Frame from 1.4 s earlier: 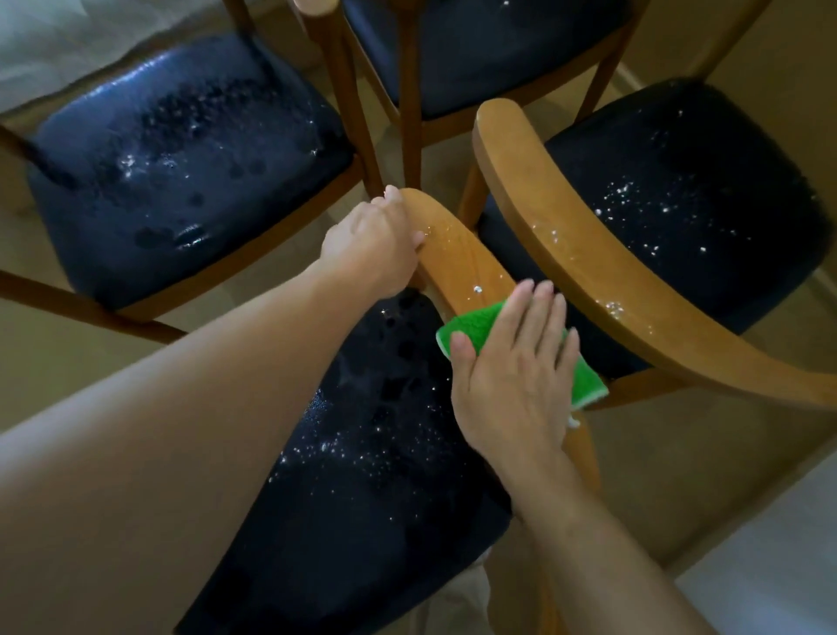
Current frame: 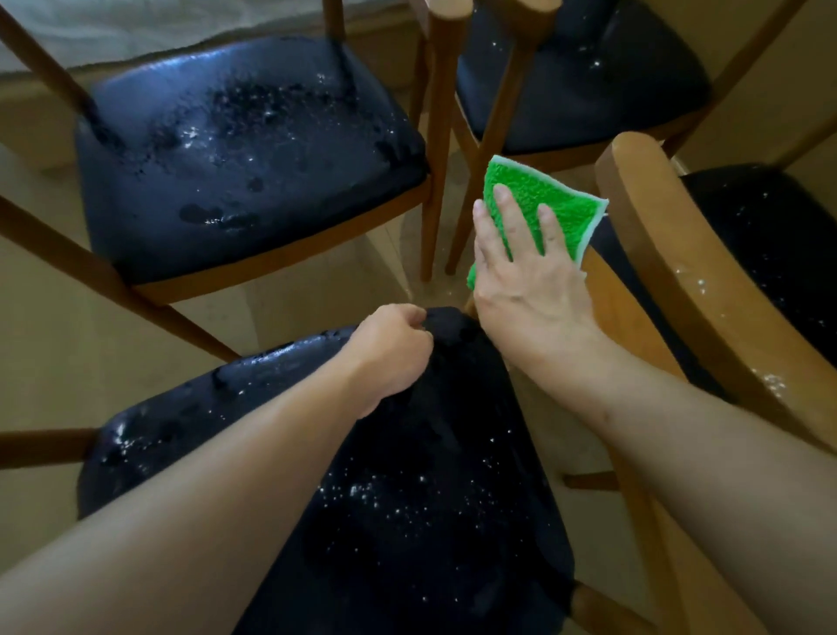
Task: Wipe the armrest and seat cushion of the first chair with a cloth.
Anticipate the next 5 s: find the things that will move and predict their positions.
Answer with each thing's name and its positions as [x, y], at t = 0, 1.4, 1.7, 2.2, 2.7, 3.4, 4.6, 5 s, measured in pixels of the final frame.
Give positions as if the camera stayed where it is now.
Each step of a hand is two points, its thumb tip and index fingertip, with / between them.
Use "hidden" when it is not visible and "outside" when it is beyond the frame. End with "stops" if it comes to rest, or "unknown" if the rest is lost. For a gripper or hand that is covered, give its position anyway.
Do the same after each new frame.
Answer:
green cleaning cloth: [536, 220] [436, 353] [442, 356] [311, 377] [294, 393] [371, 357] [196, 427] [277, 377]
left hand: [426, 330]/[427, 305] [209, 425]/[214, 381] [166, 459]/[151, 408] [139, 507]/[82, 473] [154, 482]/[86, 487] [172, 479]/[88, 485] [140, 510]/[108, 485] [155, 498]/[106, 464]
right hand: [503, 280]/[480, 232] [440, 331]/[440, 328] [405, 347]/[432, 321] [269, 402]/[275, 368] [259, 392]/[272, 386] [326, 338]/[370, 312] [138, 444]/[160, 388] [223, 356]/[273, 349]

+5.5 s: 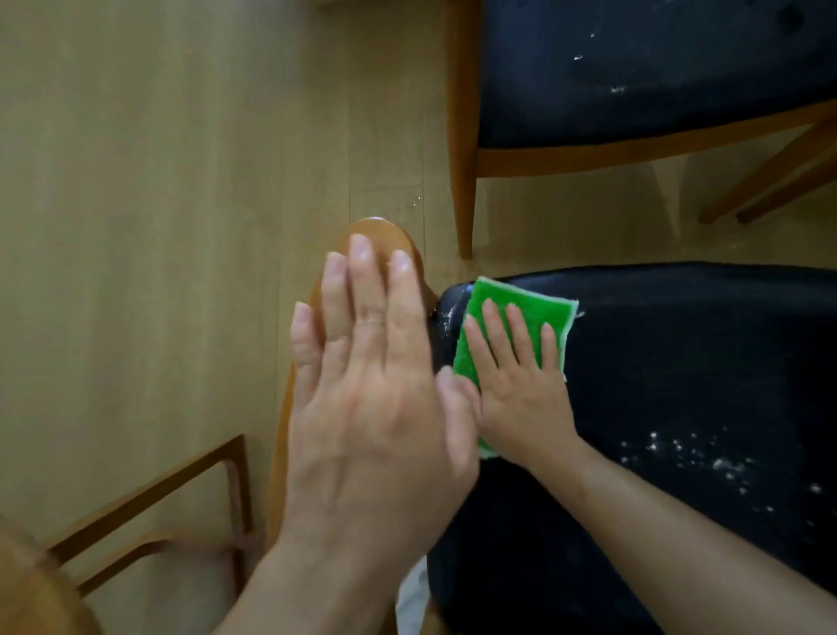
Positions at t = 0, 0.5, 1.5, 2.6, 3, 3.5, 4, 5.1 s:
green cleaning cloth: [514, 351] [487, 318] [467, 375] [459, 376] [520, 330] [516, 451] [589, 415] [762, 412]
left hand: [442, 374]/[392, 258] [403, 350]/[352, 252] [412, 356]/[353, 254] [412, 353]/[354, 246] [411, 362]/[355, 246] [414, 351]/[356, 238] [447, 371]/[420, 261] [506, 457]/[516, 334]
right hand: [463, 374]/[478, 322] [440, 297]/[459, 283] [414, 423]/[425, 361] [405, 420]/[415, 353] [475, 317]/[514, 269] [467, 478]/[498, 399] [510, 409]/[558, 366] [702, 421]/[707, 361]

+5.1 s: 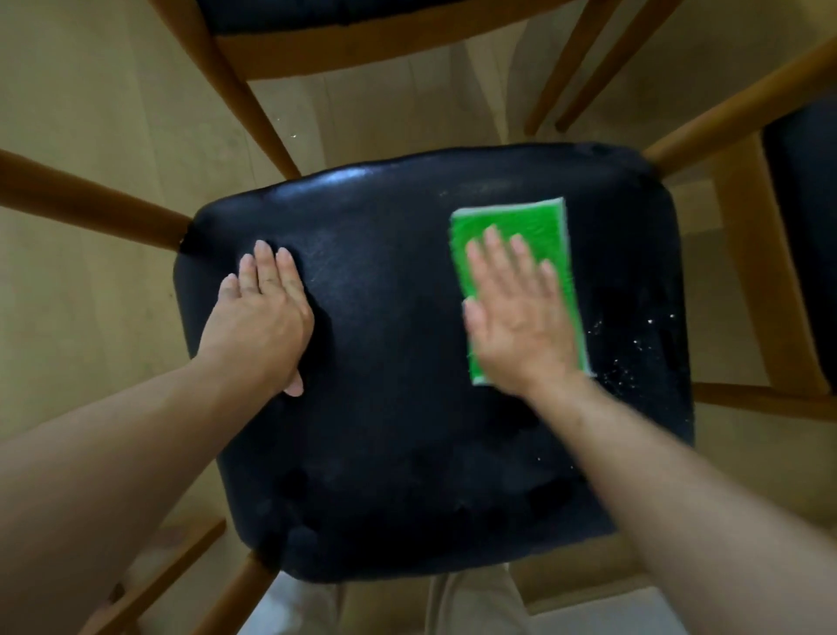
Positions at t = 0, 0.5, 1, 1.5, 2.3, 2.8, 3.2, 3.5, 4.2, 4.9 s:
green cleaning cloth: [518, 285] [436, 356] [555, 268] [619, 299] [628, 360] [638, 425] [649, 393] [632, 446] [489, 350] [400, 259]
left hand: [295, 382]/[276, 247] [302, 385]/[274, 245] [301, 383]/[273, 245] [304, 390]/[266, 242] [301, 384]/[271, 244] [304, 386]/[275, 243] [308, 379]/[273, 241] [304, 386]/[276, 241] [118, 441]/[104, 311] outside
right hand: [470, 305]/[474, 247] [378, 390]/[393, 330] [493, 278]/[523, 228] [572, 311]/[577, 259] [583, 363]/[605, 312] [599, 404]/[652, 393] [662, 382]/[700, 362] [590, 423]/[646, 416] [441, 343]/[489, 300] [344, 260]/[367, 203]

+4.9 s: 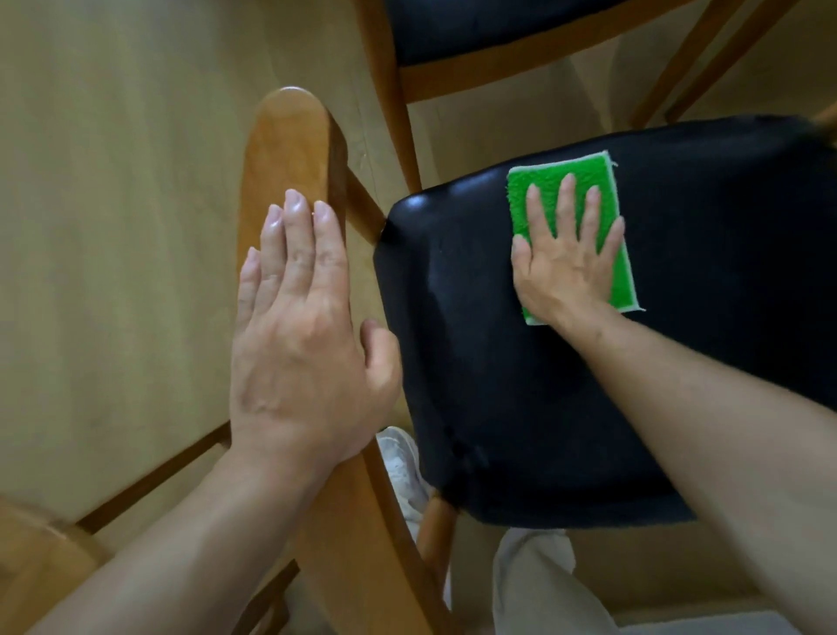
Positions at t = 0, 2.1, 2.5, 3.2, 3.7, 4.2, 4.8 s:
green cleaning cloth: [570, 236] hidden hidden [619, 442] [737, 471] [567, 485] [579, 455]

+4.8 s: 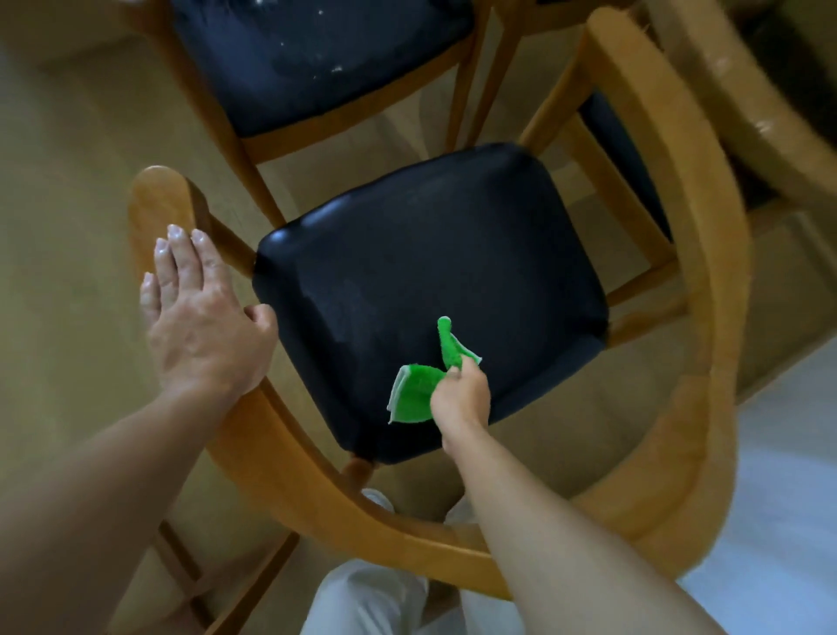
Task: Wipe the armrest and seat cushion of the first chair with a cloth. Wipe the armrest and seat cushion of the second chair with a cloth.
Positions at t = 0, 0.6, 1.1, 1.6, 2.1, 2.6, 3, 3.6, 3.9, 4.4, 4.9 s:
green cleaning cloth: [432, 377] [714, 251] [727, 240] outside [773, 136] outside [725, 113] [726, 89] [810, 169] outside outside
left hand: [258, 298]/[194, 226] [622, 315]/[569, 262] [715, 283]/[679, 224] [725, 193]/[698, 120] [690, 111]/[660, 69] [686, 121]/[646, 85] [688, 117]/[645, 85] [690, 117]/[648, 81] [687, 115]/[651, 77] [788, 74]/[742, 37] [752, 97]/[709, 66]
right hand: [460, 368]/[448, 356] [763, 232]/[719, 220] [711, 284]/[715, 239] outside [769, 172]/[746, 140] [653, 23]/outside [736, 163]/[713, 112] [740, 131]/[724, 88] [825, 203]/[798, 163] outside outside/[806, 213]

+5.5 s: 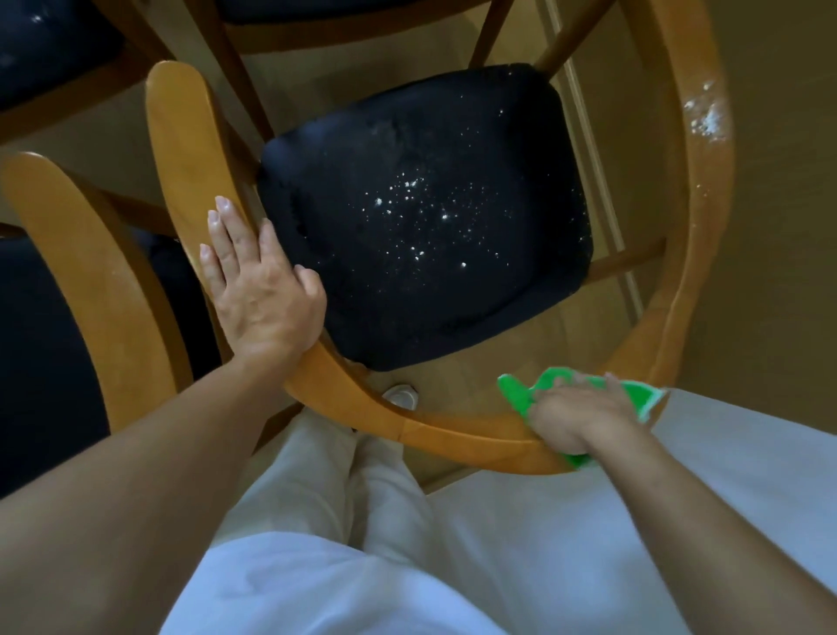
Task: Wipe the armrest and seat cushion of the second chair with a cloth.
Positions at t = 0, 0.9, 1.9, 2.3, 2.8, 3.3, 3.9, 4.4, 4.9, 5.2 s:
green cleaning cloth: [582, 406] [554, 420] [645, 324] [678, 256] [689, 156] [688, 66] [697, 37] outside [645, 8] outside
left hand: [293, 269]/[259, 222] [403, 346]/[372, 298] [652, 410]/[611, 360] [663, 382]/[631, 294] [697, 254]/[648, 201] [701, 172]/[650, 86] [697, 85]/[624, 21] [641, 32]/outside [648, 30]/outside [578, 37]/[549, 14]
right hand: [546, 407]/[540, 395] [520, 438]/[519, 440] [635, 349]/[655, 307] [651, 293]/[698, 244] [683, 190]/[688, 137] [682, 91]/[694, 22] [689, 73]/outside outside [624, 33]/outside outside

